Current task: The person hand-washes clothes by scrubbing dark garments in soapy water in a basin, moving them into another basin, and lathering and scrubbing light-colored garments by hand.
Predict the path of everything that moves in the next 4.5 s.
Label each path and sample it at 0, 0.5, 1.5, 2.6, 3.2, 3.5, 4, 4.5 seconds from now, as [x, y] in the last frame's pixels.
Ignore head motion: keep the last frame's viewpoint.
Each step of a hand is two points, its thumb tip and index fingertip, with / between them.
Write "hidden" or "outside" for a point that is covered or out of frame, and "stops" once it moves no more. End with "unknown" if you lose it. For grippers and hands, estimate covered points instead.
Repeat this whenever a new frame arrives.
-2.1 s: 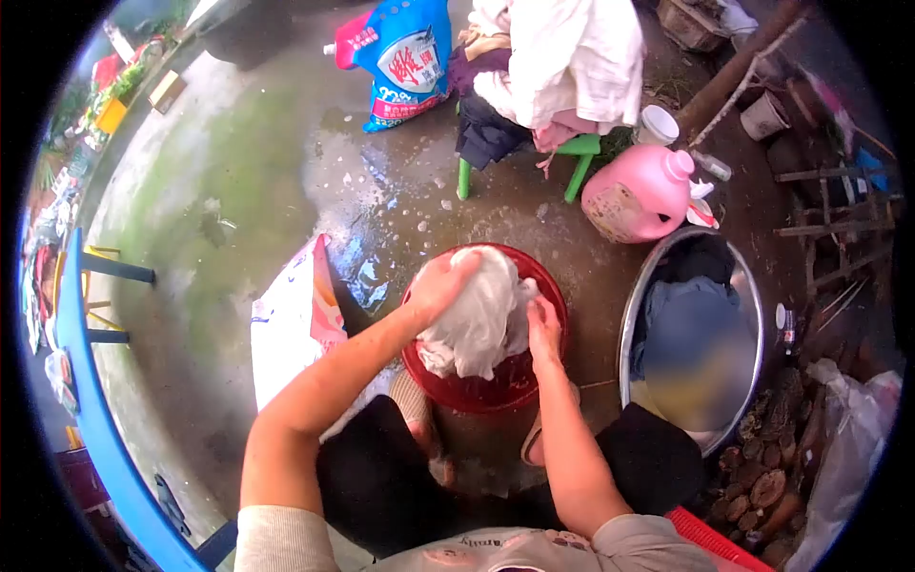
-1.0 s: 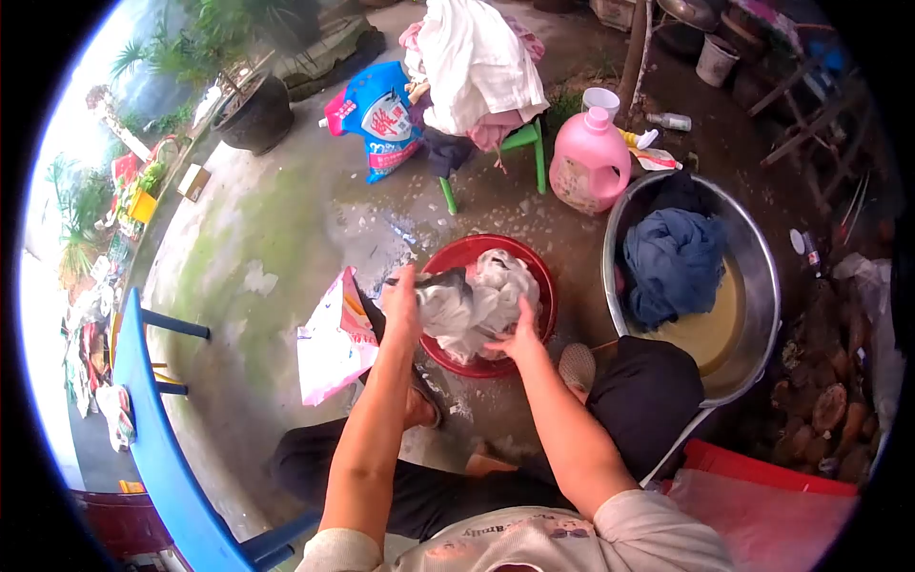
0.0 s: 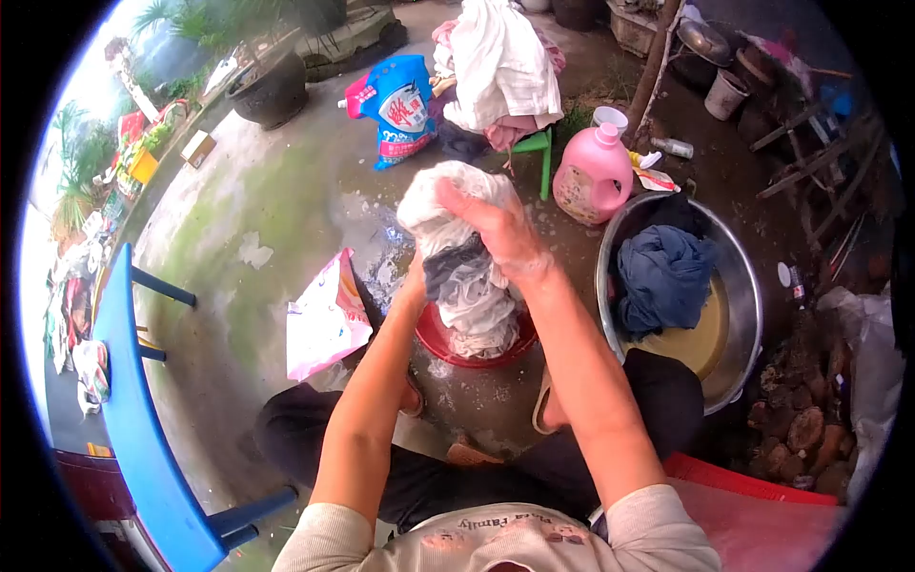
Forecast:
white garment with dark gray trim: [463, 257] [460, 297] [472, 296] [450, 262] [468, 287] [500, 298] [468, 295] [497, 308]
left hand: [442, 252]/[443, 230] [488, 300]/[485, 296] [409, 248]/[413, 244] [418, 256]/[428, 243] [418, 267]/[423, 251] [517, 336]/[526, 318] [432, 290]/[446, 287] [518, 347]/[517, 320]
right hand: [447, 191]/[434, 193] [493, 293]/[486, 300] [482, 278]/[505, 266] [465, 198]/[455, 196] [525, 256]/[519, 258] [492, 303]/[488, 290] [493, 292]/[466, 287] [508, 319]/[503, 302]

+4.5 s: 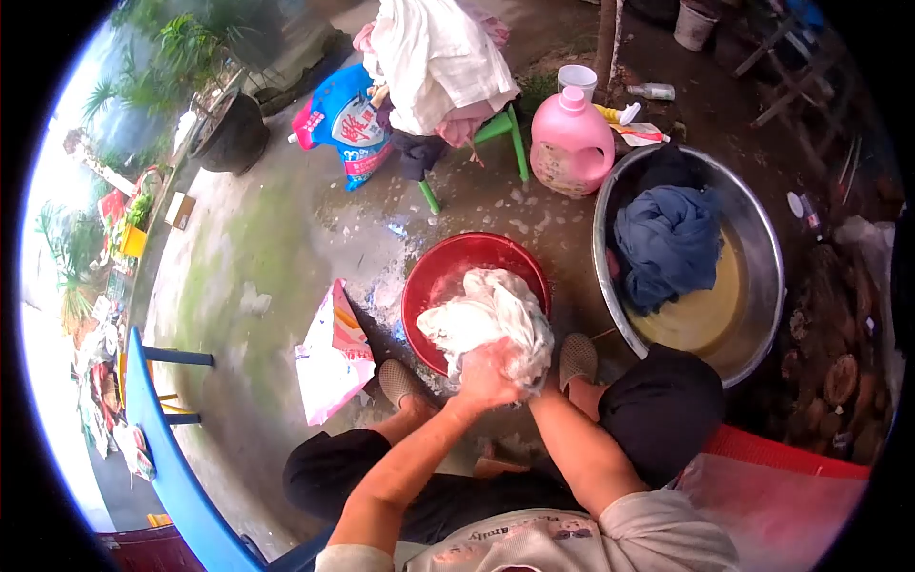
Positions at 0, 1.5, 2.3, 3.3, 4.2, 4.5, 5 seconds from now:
white garment with dark gray trim: [489, 323] [472, 317] [464, 298] [462, 307] [476, 301] [473, 297] [468, 294]
left hand: [514, 366]/[509, 336] [387, 315]/[384, 303] [471, 337]/[451, 302] [432, 319]/[417, 303] [453, 303]/[445, 298] [447, 275]/[453, 284] [476, 317]/[458, 307]
right hand: [505, 329]/[497, 310] [530, 258]/[524, 248] [501, 272]/[487, 233] [506, 289]/[519, 262] [488, 295]/[497, 293] [481, 255]/[496, 256] [473, 306]/[479, 288]

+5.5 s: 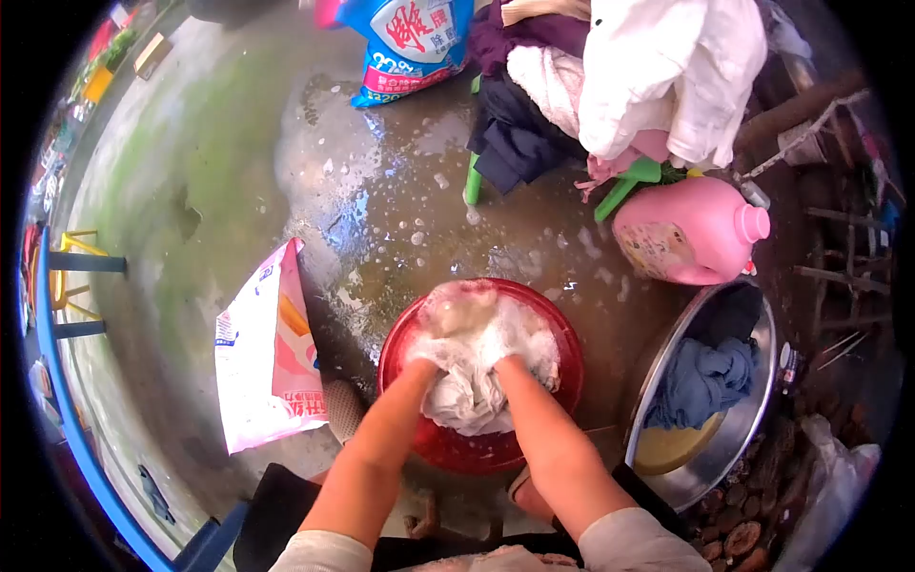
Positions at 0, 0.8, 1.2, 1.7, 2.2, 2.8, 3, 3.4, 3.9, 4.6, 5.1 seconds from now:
white garment with dark gray trim: [475, 372] [486, 375] [479, 377] [484, 413] [483, 426] [483, 374] [481, 377] [480, 454] [464, 493] [459, 447] [469, 393]
left hand: [462, 338]/[452, 332] [477, 386]/[465, 355] [468, 332]/[455, 330] [466, 442]/[462, 422] [435, 463]/[437, 448] [465, 432]/[464, 406] [466, 439]/[457, 419] [447, 462]/[439, 429] [438, 470]/[421, 440] [424, 429]/[424, 400] [459, 447]/[450, 424]
right hand: [479, 320]/[487, 321] [487, 382]/[490, 352] [494, 323]/[494, 320] [526, 430]/[522, 420] [522, 441]/[541, 420] [482, 429]/[484, 399] [480, 426]/[483, 400] [503, 469]/[501, 441] [554, 502]/[536, 478] [484, 467]/[481, 441] [481, 430]/[484, 412]

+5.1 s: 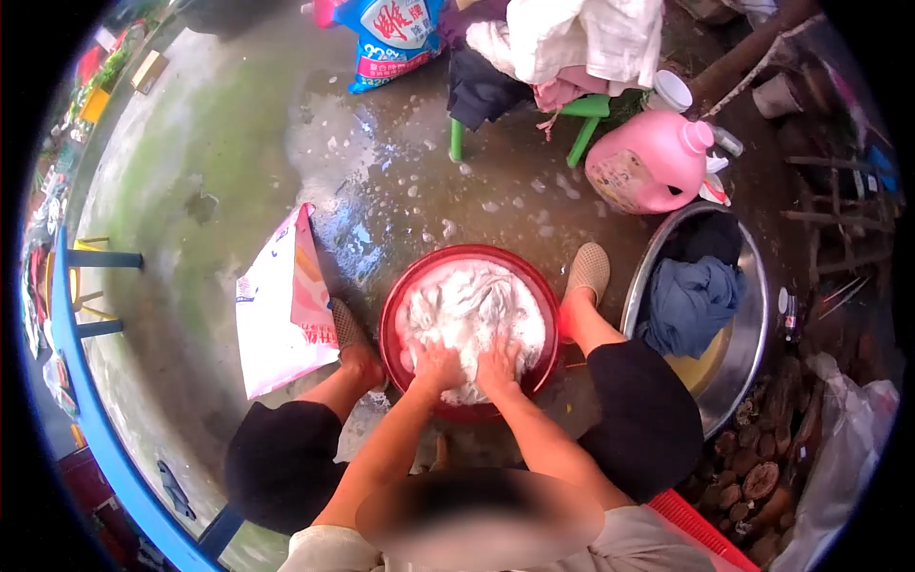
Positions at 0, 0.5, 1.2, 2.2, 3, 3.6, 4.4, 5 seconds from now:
white garment with dark gray trim: [467, 322] [477, 329] [470, 328] [477, 333] [470, 328] [469, 337] [467, 360] [465, 326]
left hand: [461, 372]/[452, 352] [451, 292]/[434, 296] [433, 336]/[425, 315] [494, 323]/[475, 328] [475, 369]/[471, 339] [465, 329]/[454, 319] [423, 343]/[420, 315] [469, 377]/[463, 367]
right hand: [481, 358]/[484, 343] [513, 306]/[517, 305] [495, 331]/[498, 312] [511, 302]/[494, 312] [487, 350]/[495, 315] [488, 298]/[485, 291] [453, 384]/[458, 356] [497, 308]/[506, 306]

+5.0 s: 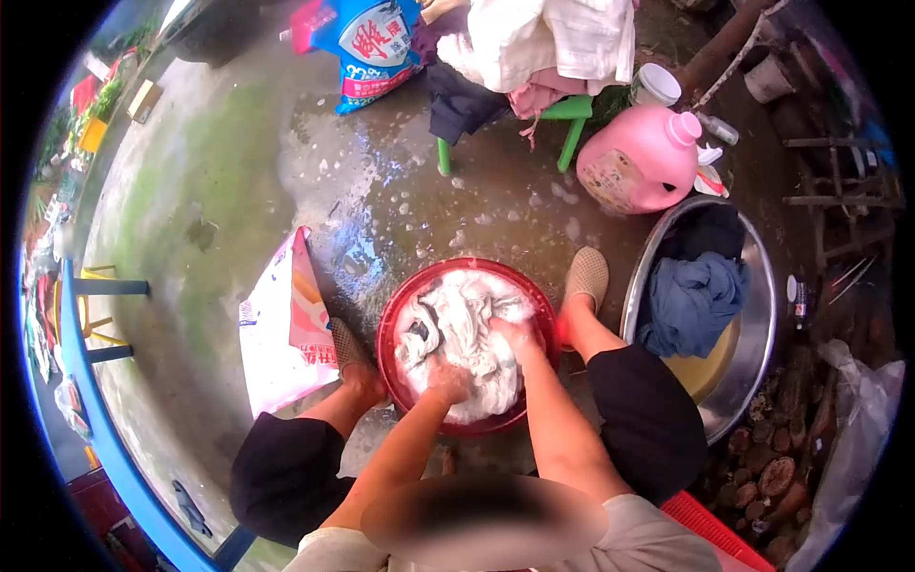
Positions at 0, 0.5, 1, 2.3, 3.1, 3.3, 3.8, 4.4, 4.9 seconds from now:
white garment with dark gray trim: [463, 340] [440, 387] [472, 379] [469, 353] [468, 353] [464, 356] [465, 355] [461, 351] [469, 344]
left hand: [469, 390]/[464, 380] [400, 353]/[427, 344] [514, 421]/[493, 398] [458, 313]/[436, 302] [428, 352]/[424, 343] [438, 324]/[436, 304] [472, 319]/[463, 315] [474, 352]/[462, 353] [466, 348]/[473, 321]
right hand: [494, 320]/[504, 318] [434, 389]/[426, 366] [495, 354]/[474, 350] [505, 321]/[511, 313] [462, 348]/[454, 345] [502, 349]/[507, 327] [480, 349]/[491, 343] [480, 342]/[471, 343] [490, 354]/[494, 327]

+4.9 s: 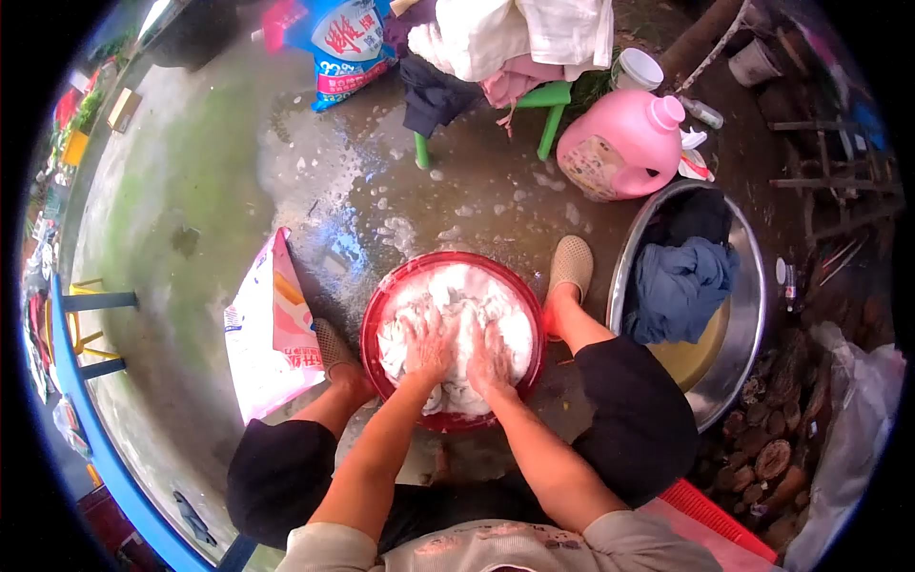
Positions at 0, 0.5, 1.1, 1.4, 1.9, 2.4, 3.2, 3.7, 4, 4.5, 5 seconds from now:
white garment with dark gray trim: [453, 339] [452, 350] [443, 357] [443, 357] [450, 343] [455, 355] [452, 353] [465, 344] [454, 344] [454, 354] [453, 356]
left hand: [450, 343]/[456, 315] [467, 333]/[462, 318] [462, 369]/[455, 350] [444, 346]/[432, 327] [443, 348]/[445, 322] [446, 335]/[440, 325] [488, 380]/[469, 363] [442, 317]/[428, 295] [452, 347]/[445, 325] [445, 330]/[434, 316] [441, 348]/[428, 340]
right hand: [475, 348]/[478, 321] [490, 311]/[471, 314] [468, 347]/[451, 339] [464, 342]/[460, 333] [463, 338]/[472, 310] [460, 329]/[465, 328] [475, 340]/[454, 338] [494, 318]/[510, 303] [467, 350]/[471, 329] [464, 325]/[467, 323] [459, 349]/[450, 338]

